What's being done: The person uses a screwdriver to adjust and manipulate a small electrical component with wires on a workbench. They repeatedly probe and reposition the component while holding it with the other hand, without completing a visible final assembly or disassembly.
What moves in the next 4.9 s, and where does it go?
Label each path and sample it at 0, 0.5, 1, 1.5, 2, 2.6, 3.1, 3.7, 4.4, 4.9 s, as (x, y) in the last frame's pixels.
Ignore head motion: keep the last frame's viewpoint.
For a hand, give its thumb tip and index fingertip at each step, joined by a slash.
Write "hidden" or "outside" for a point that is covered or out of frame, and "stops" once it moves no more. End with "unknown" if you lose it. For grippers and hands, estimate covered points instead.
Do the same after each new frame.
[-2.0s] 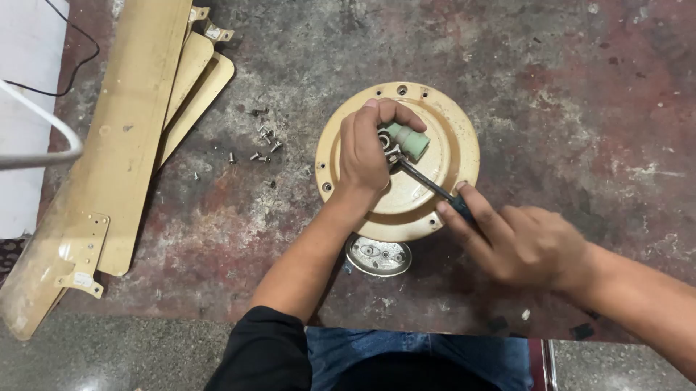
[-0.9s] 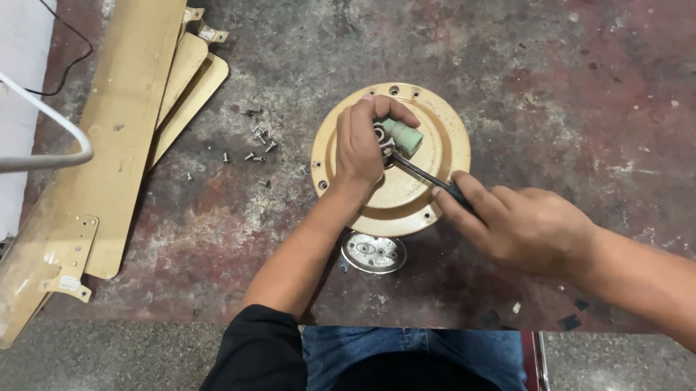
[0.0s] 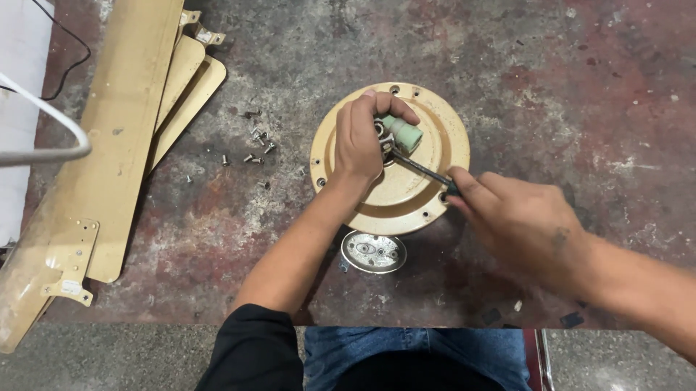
dark green-handled screwdriver: (447, 184) (443, 187) (430, 217) (474, 222) (463, 204) (449, 215) (446, 217) (443, 222) (431, 224) (427, 205)
left hand: (364, 91)/(412, 120) (363, 88)/(412, 116) (372, 92)/(411, 132) (380, 93)/(411, 136) (358, 97)/(397, 122) (381, 103)/(411, 137) (384, 99)/(412, 135) (386, 100)/(414, 134) (382, 92)/(417, 136) (386, 94)/(421, 136)
right hand: (458, 208)/(454, 174) (445, 208)/(433, 171) (455, 230)/(457, 209) (467, 230)/(468, 213) (471, 221)/(491, 209) (454, 234)/(467, 221) (452, 229)/(460, 223) (464, 239)/(472, 206) (455, 238)/(430, 218) (440, 241)/(426, 197)

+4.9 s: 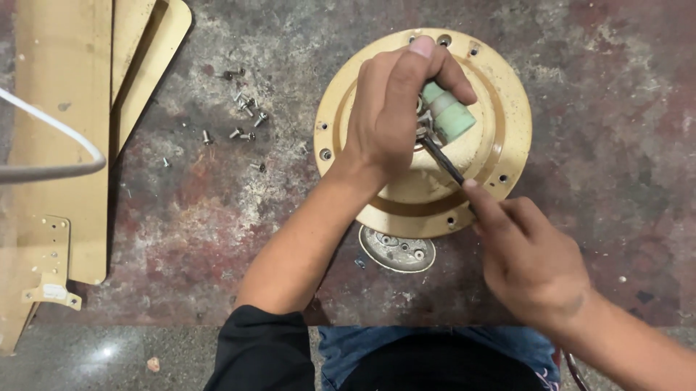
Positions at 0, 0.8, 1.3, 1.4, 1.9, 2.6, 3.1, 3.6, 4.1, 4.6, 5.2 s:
dark green-handled screwdriver: (465, 185) (476, 186) (479, 202) (478, 200) (485, 193) (501, 183) (503, 209) (553, 99) (534, 128) (526, 129) (508, 143)
round beige ceiling fan motor with green capacitor: (422, 133) (421, 133) (423, 135) (422, 136) (420, 138) (425, 138) (423, 142) (427, 146) (430, 137) stops
left hand: (419, 44)/(464, 98) (417, 60)/(459, 97) (415, 62)/(457, 95) (416, 61)/(458, 94) (416, 58)/(459, 92) (417, 62)/(457, 92) (404, 57)/(461, 98) (438, 167)/(403, 83) (431, 143)/(405, 40) (450, 157)/(405, 59) (364, 151)/(387, 94)
right hand: (481, 228)/(465, 177) (497, 240)/(467, 178) (503, 217)/(471, 184) (480, 221)/(468, 175) (497, 224)/(480, 175) (521, 233)/(498, 186) (524, 230)/(501, 197) (554, 108)/(554, 82) (535, 139)/(539, 119) (525, 146)/(530, 122) (504, 158)/(510, 131)

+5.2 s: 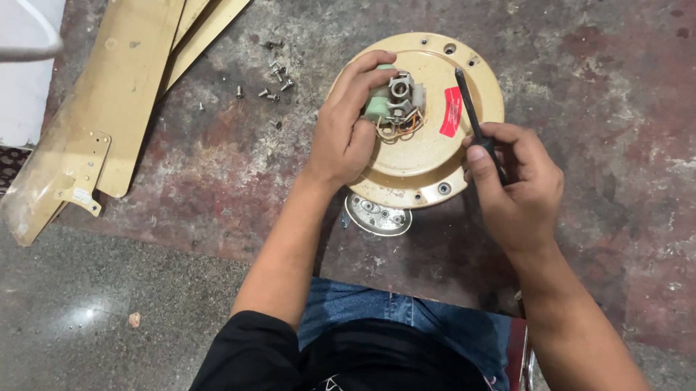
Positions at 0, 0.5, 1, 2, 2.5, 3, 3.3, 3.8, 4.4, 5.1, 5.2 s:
dark green-handled screwdriver: (480, 137) (490, 129) (482, 143) (513, 138) (473, 205) (468, 212) (468, 204) (464, 203) (462, 203) (493, 181) (493, 180)
round beige ceiling fan motor with green capacitor: (413, 119) (412, 124) (416, 127) (414, 132) (412, 129) (405, 131) (405, 134) (402, 134) (404, 134) (413, 112) (412, 115)
left hand: (362, 118)/(390, 75) (381, 101)/(381, 88) (416, 102)/(418, 67) (418, 58)/(433, 82) (437, 121)/(435, 94) (430, 113)/(433, 94) (426, 112)/(436, 94) (425, 113)/(432, 97) (427, 114)/(431, 100) (427, 88)/(425, 79) (428, 88)/(432, 85)
right hand: (474, 148)/(483, 128) (487, 144)/(495, 124) (478, 153)/(487, 130) (504, 166)/(532, 138) (482, 230)/(493, 210) (474, 231)/(485, 215) (473, 227)/(480, 211) (470, 225)/(474, 211) (463, 219)/(468, 205) (505, 207)/(479, 180) (509, 198)/(480, 176)

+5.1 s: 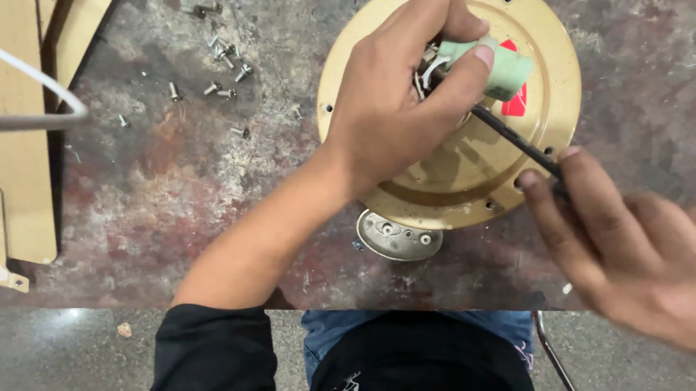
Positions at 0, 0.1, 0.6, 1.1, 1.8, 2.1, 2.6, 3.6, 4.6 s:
dark green-handled screwdriver: (556, 173) (557, 173) (554, 182) (528, 180) (533, 185) (529, 168) (516, 194) (522, 201) (533, 195)
round beige ceiling fan motor with green capacitor: (450, 100) (449, 106) (439, 112) (451, 110) (443, 122) (442, 123) (445, 120) (453, 121) (460, 129)
left hand: (475, 60)/(465, 41) (478, 59)/(479, 52) (485, 36)/(472, 68) (467, 17)/(483, 72) (451, 35)/(478, 64) (449, 27)/(467, 60) (453, 26)/(470, 60) (465, 29)/(485, 62) (478, 43)/(503, 74)
right hand: (573, 206)/(537, 174) (580, 195)/(539, 169) (555, 242)/(542, 185) (530, 241)/(519, 169) (555, 205)/(512, 160) (579, 222)/(530, 159) (536, 215)/(500, 175) (543, 232)/(518, 167) (532, 234)/(534, 205)

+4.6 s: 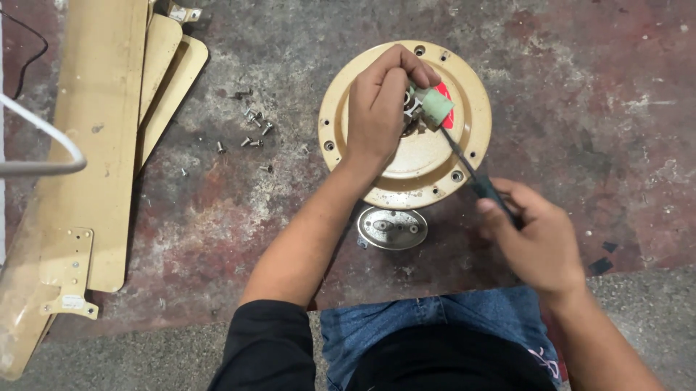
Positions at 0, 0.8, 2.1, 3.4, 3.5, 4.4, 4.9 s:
dark green-handled screwdriver: (478, 179) (461, 177) (456, 173) (442, 183) (453, 176) (465, 167) (463, 167)
right hand: (485, 206)/(483, 188) (474, 199)/(480, 169) (467, 205)/(440, 182) (461, 190)/(447, 168) (458, 193)/(463, 164) (475, 191)/(482, 163) (472, 192)/(480, 161)

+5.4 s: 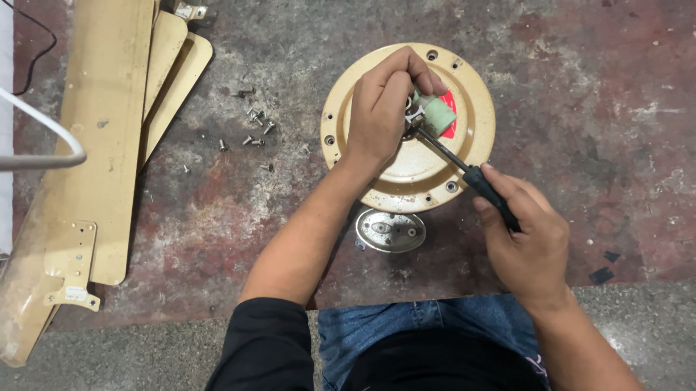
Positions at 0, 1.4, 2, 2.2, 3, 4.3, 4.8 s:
dark green-handled screwdriver: (470, 173) (468, 177) (460, 180) (457, 181) (464, 176) (526, 166) (539, 149)
round beige ceiling fan motor with green capacitor: (408, 127) (408, 126) (407, 128) (407, 127) (407, 128) (409, 123) (412, 112)
left hand: (404, 77)/(425, 92) (405, 76)/(426, 90) (403, 75)/(424, 90) (404, 75)/(425, 89) (401, 73)/(418, 89) (403, 84)/(425, 77) (408, 108)/(416, 70)
right hand: (476, 198)/(487, 166) (475, 198)/(479, 173) (468, 201)/(472, 173) (462, 203)/(471, 177) (475, 197)/(456, 171) (522, 171)/(544, 135) (439, 94)/(438, 65)

